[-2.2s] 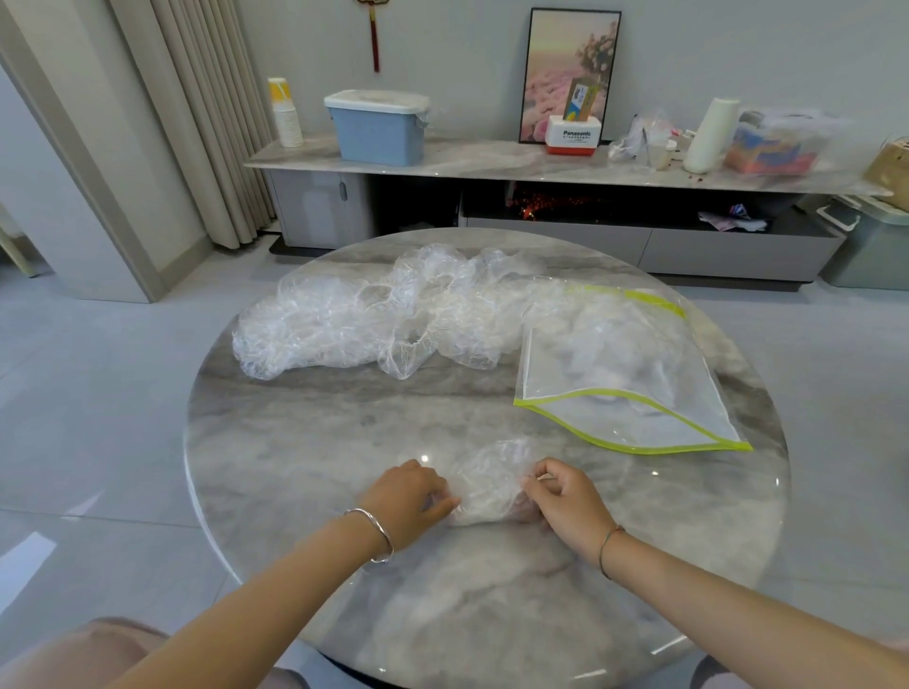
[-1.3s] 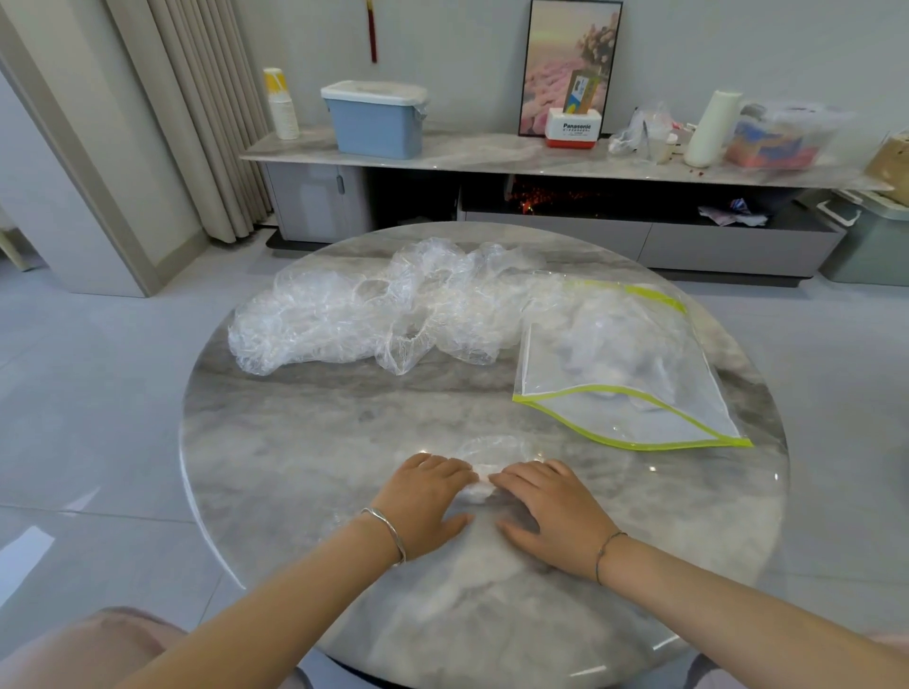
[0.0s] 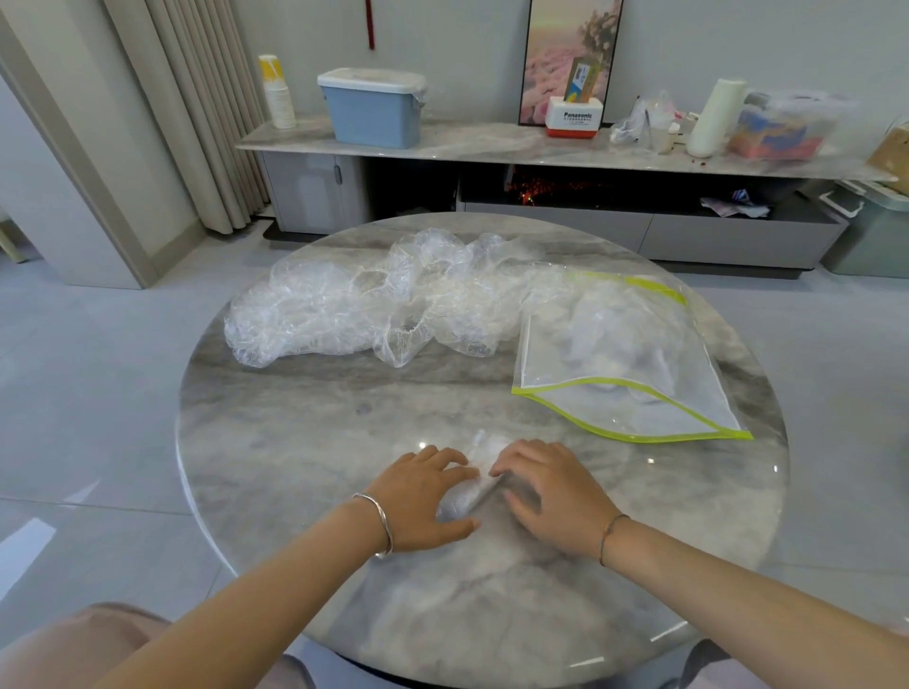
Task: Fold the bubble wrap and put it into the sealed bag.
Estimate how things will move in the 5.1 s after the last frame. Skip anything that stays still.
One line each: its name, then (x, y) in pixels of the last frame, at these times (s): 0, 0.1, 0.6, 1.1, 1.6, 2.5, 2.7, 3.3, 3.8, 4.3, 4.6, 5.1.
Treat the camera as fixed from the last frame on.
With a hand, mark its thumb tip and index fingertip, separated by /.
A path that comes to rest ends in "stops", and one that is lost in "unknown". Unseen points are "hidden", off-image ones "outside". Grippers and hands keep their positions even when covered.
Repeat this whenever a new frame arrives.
clear plastic wrap cover: (476, 476) (476, 474) (483, 474) (484, 488) (536, 438) hidden hidden hidden hidden hidden hidden hidden
clear plastic wrap cover: (403, 332) (403, 332) (403, 332) (403, 332) (403, 332) (403, 332) (403, 332) (403, 332) (438, 415) (460, 450) (469, 453) (487, 454)
clear zip bag with green trim: (621, 358) (621, 358) (621, 358) (621, 358) (621, 358) (652, 355) (646, 353) (616, 357) stops
left hand: (477, 523)/(484, 463) (476, 537)/(482, 465) (473, 495)/(462, 486) (498, 491)/(473, 454) (545, 428)/(533, 436) (576, 304)/(585, 303) (575, 294)/(582, 293) (457, 370)/(436, 329) (467, 490)/(471, 470) (416, 499)/(434, 439) (434, 456)/(415, 472) (471, 480)/(478, 465)
right hand: (506, 489)/(492, 475) (505, 523)/(483, 492) (490, 478)/(502, 495) (493, 482)/(504, 461) (538, 460)/(545, 446) (559, 354)/(553, 325) (564, 353)/(563, 334) (560, 476)/(539, 441) (533, 483)/(492, 406) (484, 489)/(480, 492) (526, 456)/(519, 474) (507, 467)/(502, 441)

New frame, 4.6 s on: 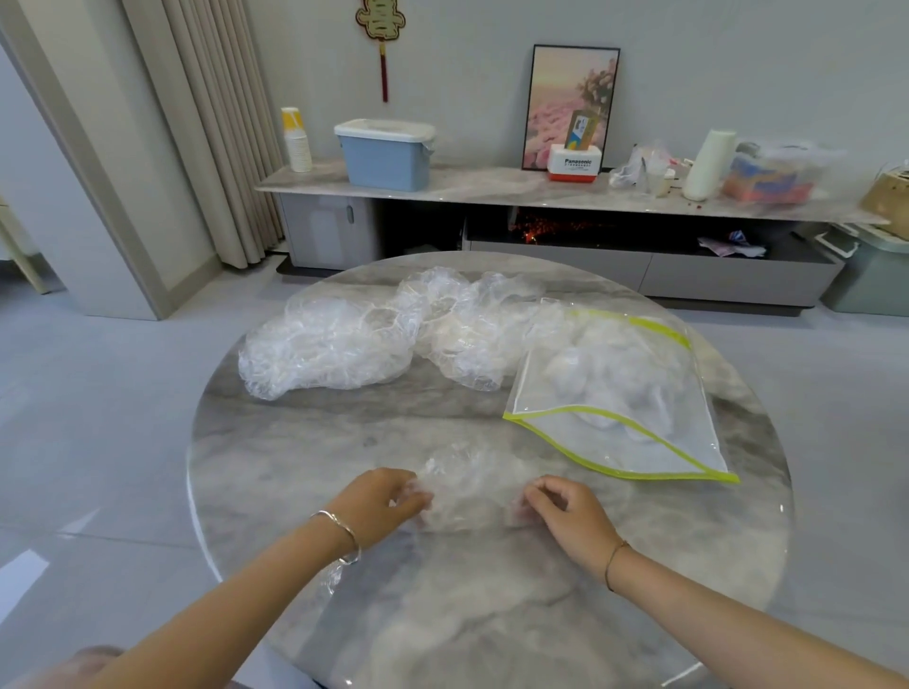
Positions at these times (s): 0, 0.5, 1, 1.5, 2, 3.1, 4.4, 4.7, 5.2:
clear plastic wrap cover: (473, 487) (491, 489) (473, 505) (486, 490) (474, 510) (483, 525) (478, 502) (478, 513) (487, 501)
left hand: (438, 491)/(420, 506) (474, 515)/(482, 500) (468, 506)/(478, 477) (455, 551)/(464, 503) (461, 517)/(448, 489) (469, 515)/(454, 514) (468, 524)/(459, 516) (469, 515)/(450, 516) (493, 474)/(485, 479)
right hand: (529, 491)/(523, 510) (510, 502)/(505, 476) (500, 548)/(481, 490) (504, 510)/(503, 523) (496, 522)/(482, 487) (508, 513)/(517, 512) (488, 515)/(492, 519) (489, 518)/(504, 511) (497, 510)/(504, 477)

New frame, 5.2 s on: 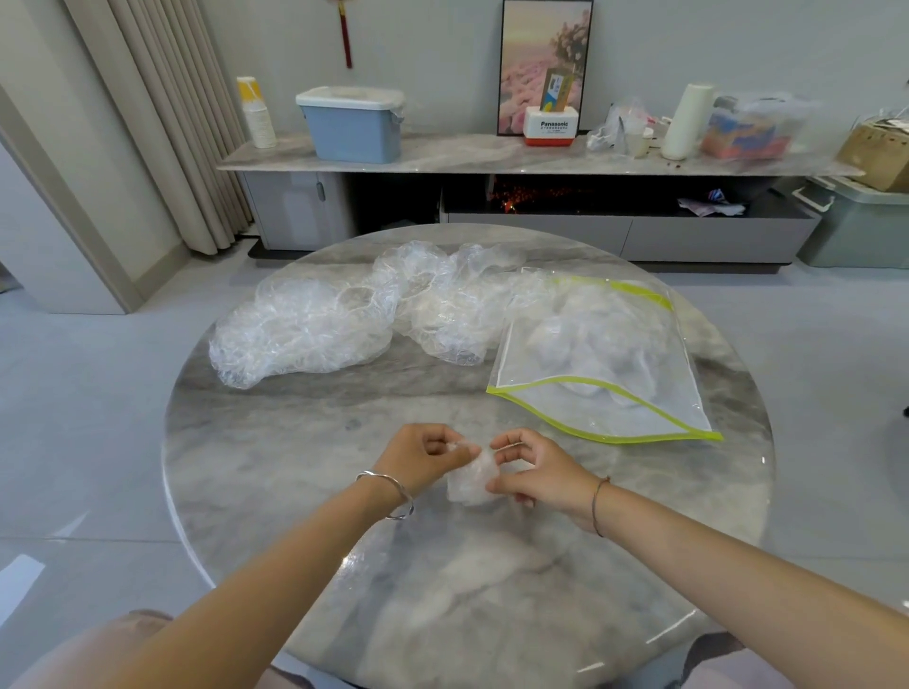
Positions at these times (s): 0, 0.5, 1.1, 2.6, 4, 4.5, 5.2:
clear plastic wrap cover: (473, 476) (598, 420) hidden hidden hidden hidden hidden
clear plastic wrap cover: hidden hidden hidden (446, 411) (497, 491) stops
bunch of clear plastic covers: (459, 320) (459, 320) (459, 320) (429, 371) (433, 391) stops
left hand: (479, 449)/(471, 455) (554, 421)/(562, 357) (559, 380)/(597, 347) (453, 449)/(437, 399) (453, 507)/(459, 520) (462, 476)/(457, 444) (497, 509)/(492, 456)
right hand: (484, 485)/(490, 452) (600, 441)/(604, 400) (630, 379)/(647, 353) (470, 416)/(451, 377) (542, 512)/(551, 515) (541, 466)/(539, 444) (517, 510)/(499, 456)

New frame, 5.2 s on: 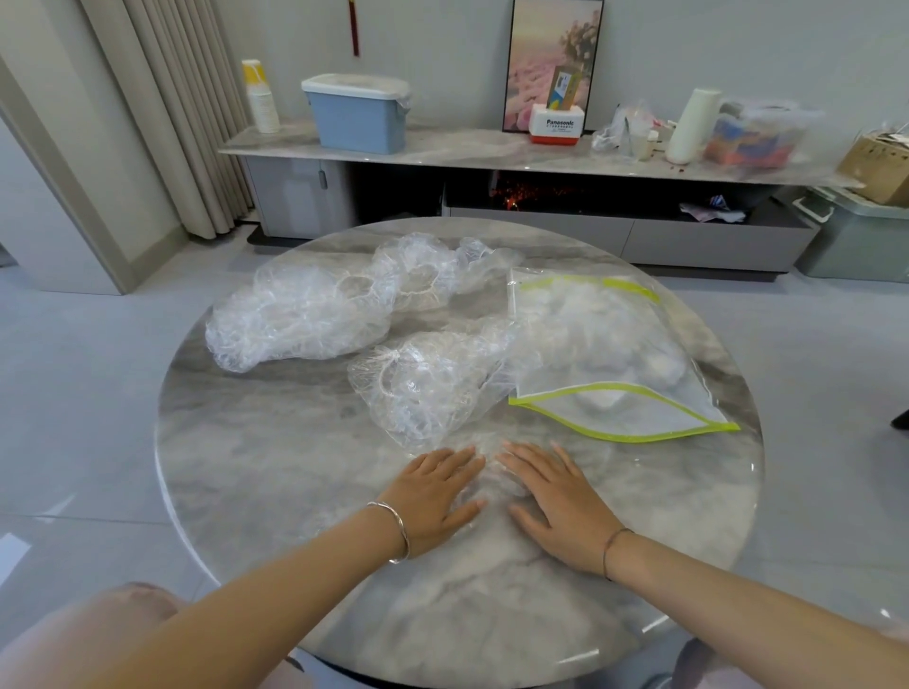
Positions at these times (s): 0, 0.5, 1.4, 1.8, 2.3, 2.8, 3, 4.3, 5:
clear plastic wrap cover: (486, 480) (483, 499) (478, 489) (488, 493) (478, 484) (487, 473) (492, 481) (485, 474) (481, 492)
left hand: (489, 499)/(485, 448) (447, 529)/(472, 476) (471, 486)/(478, 463) (466, 531)/(474, 514) (462, 496)/(457, 485) (468, 468)/(472, 443) (477, 513)/(492, 469) (461, 533)/(484, 466) (480, 489)/(473, 447)
right hand: (509, 501)/(493, 449) (496, 507)/(491, 518) (493, 521)/(479, 465) (496, 517)/(484, 473) (498, 500)/(494, 481) (505, 482)/(516, 470) (501, 482)/(513, 465) (493, 506)/(487, 481) (492, 498)/(506, 470)

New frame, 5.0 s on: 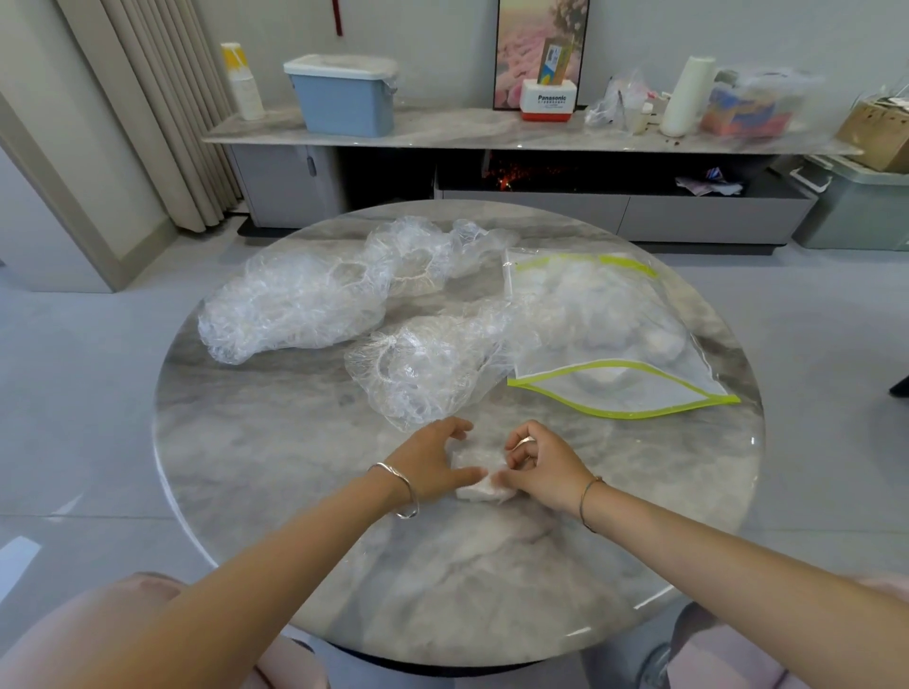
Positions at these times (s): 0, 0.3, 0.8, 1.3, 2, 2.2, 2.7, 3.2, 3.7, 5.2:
clear plastic wrap cover: (483, 473) (504, 466) (588, 421) hidden hidden hidden hidden hidden hidden hidden
clear plastic wrap cover: hidden hidden hidden hidden hidden (440, 379) (479, 376) (507, 439) (512, 444) (530, 452)
clear zip bag with green trim: (606, 334) (606, 334) (606, 334) (605, 317) (593, 314) stops
left hand: (482, 470)/(473, 429) (508, 440)/(501, 439) (561, 402)/(577, 345) (573, 316)/(585, 299) (525, 352)/(481, 291) (453, 372)/(432, 332) (481, 386)/(481, 375) (464, 486)/(470, 448) (484, 524)/(472, 466) (513, 465)/(509, 444)
right hand: (494, 479)/(507, 451) (512, 469)/(518, 439) (605, 441)/(595, 406) (589, 366)/(593, 341) (573, 434)/(565, 397) (541, 429)/(534, 400) (522, 414)/(501, 334) (558, 475)/(552, 453) (568, 481)/(570, 476) (555, 466)/(537, 415)

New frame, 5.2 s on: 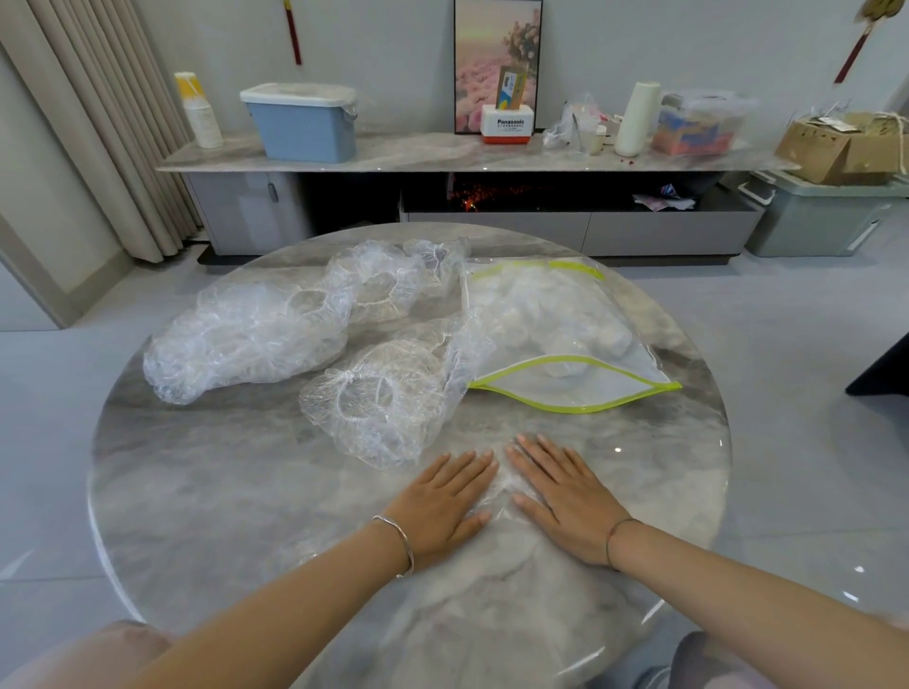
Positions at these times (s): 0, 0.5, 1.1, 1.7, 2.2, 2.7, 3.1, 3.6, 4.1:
clear plastic wrap cover: (500, 480) (476, 473) (488, 485) (480, 494) (481, 474) (476, 498) (492, 493) (462, 473) (471, 480)
left hand: (483, 495)/(479, 471) (431, 498)/(451, 462) (455, 495)/(440, 509) (469, 521)/(466, 489) (449, 518)/(453, 504) (442, 486)/(437, 474) (470, 521)/(470, 505) (448, 536)/(464, 474) (467, 515)/(454, 497)
right hand: (523, 495)/(506, 440) (537, 537)/(485, 499) (518, 462)/(523, 464) (500, 526)/(484, 463) (510, 509)/(489, 486) (497, 488)/(508, 479) (502, 473)/(514, 463) (502, 514)/(475, 496) (481, 486)/(489, 497)

